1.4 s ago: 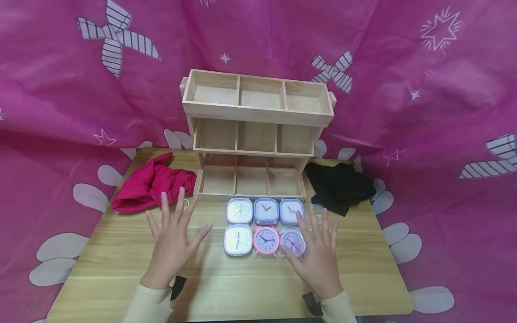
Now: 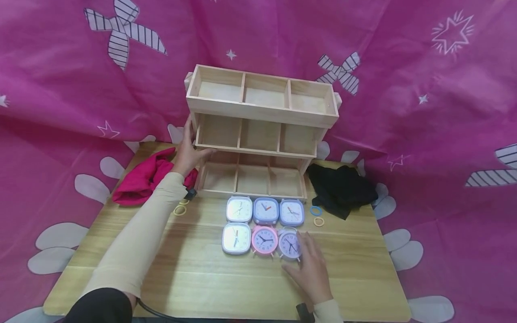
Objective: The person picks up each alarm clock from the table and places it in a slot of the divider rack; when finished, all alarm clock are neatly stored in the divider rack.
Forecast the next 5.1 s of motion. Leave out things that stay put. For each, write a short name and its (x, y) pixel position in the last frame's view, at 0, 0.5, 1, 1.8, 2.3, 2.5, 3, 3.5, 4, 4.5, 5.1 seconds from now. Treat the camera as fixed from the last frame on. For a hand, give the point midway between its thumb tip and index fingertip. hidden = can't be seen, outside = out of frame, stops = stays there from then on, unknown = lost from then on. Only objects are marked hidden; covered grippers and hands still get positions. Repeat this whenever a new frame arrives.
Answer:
round lavender alarm clock: (290, 245) (290, 245) (290, 243) (303, 254) (309, 213) (301, 195) (286, 183) (279, 184) stops
right hand: (286, 251) (285, 249) (281, 249) (294, 257) (302, 219) (293, 201) (278, 186) (273, 189) (273, 191) (274, 196) (272, 239)

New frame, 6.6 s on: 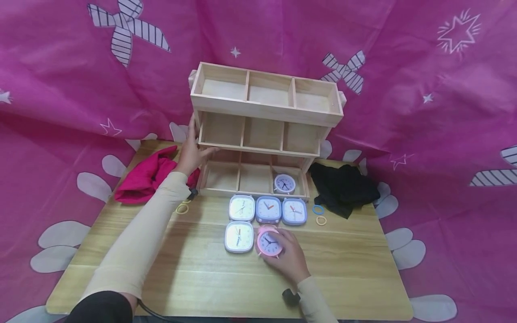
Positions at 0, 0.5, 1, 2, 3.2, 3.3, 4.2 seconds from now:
round pink alarm clock: (270, 243) (276, 244) (271, 202) (254, 182) stops
right hand: (259, 246) (266, 246) (263, 209) (247, 185) (245, 188) (247, 188) (237, 236)

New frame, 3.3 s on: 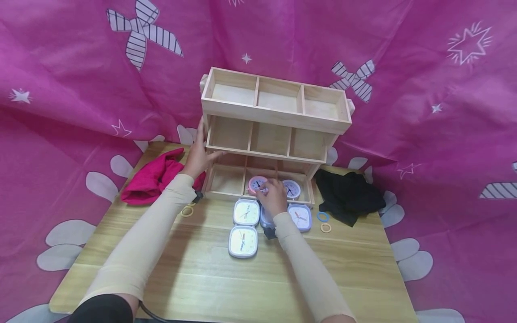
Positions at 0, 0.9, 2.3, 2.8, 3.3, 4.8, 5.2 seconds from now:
square white alarm clock: (243, 241) (243, 242) (241, 246) (238, 249) (239, 204) (224, 181) (225, 182)
right hand: (252, 192) (242, 240) (240, 249) (233, 251) (235, 209) (218, 186) (224, 192)

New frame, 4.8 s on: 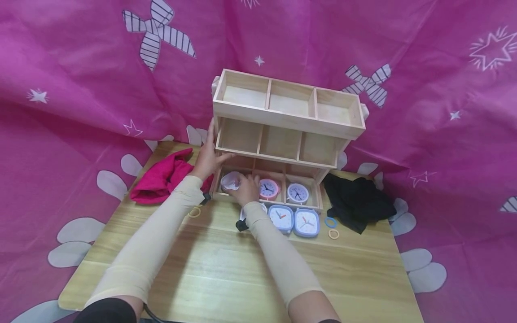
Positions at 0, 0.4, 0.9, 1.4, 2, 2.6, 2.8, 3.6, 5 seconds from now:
square periwinkle alarm clock: (306, 223) (306, 223) (306, 223) (306, 223) (309, 222) (308, 228) (307, 231) (307, 244) (316, 146)
right hand: (226, 187) (232, 194) (262, 214) (306, 228) (306, 223) (304, 227) (304, 232) (305, 244) (306, 151)

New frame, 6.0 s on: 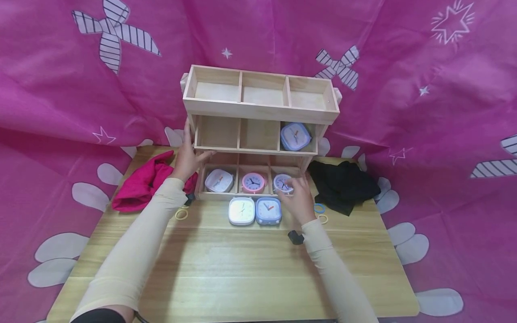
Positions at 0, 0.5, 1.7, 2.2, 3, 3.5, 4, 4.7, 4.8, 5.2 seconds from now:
square blue alarm clock: (268, 211) (268, 211) (270, 223) (267, 213) (261, 136) stops
right hand: (276, 187) (264, 215) (266, 223) (262, 215) (256, 140) (250, 138) (251, 141) (242, 184) (238, 194) (231, 215)

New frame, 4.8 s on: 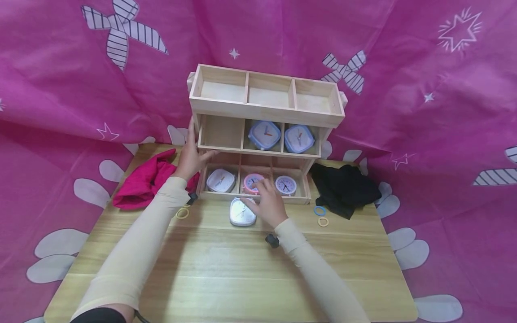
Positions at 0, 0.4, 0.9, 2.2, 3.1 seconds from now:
square white alarm clock: (242, 212) (242, 211) (241, 213) (237, 212) (218, 130)
right hand: (241, 194) (233, 216) (236, 215) (233, 213) (211, 135)

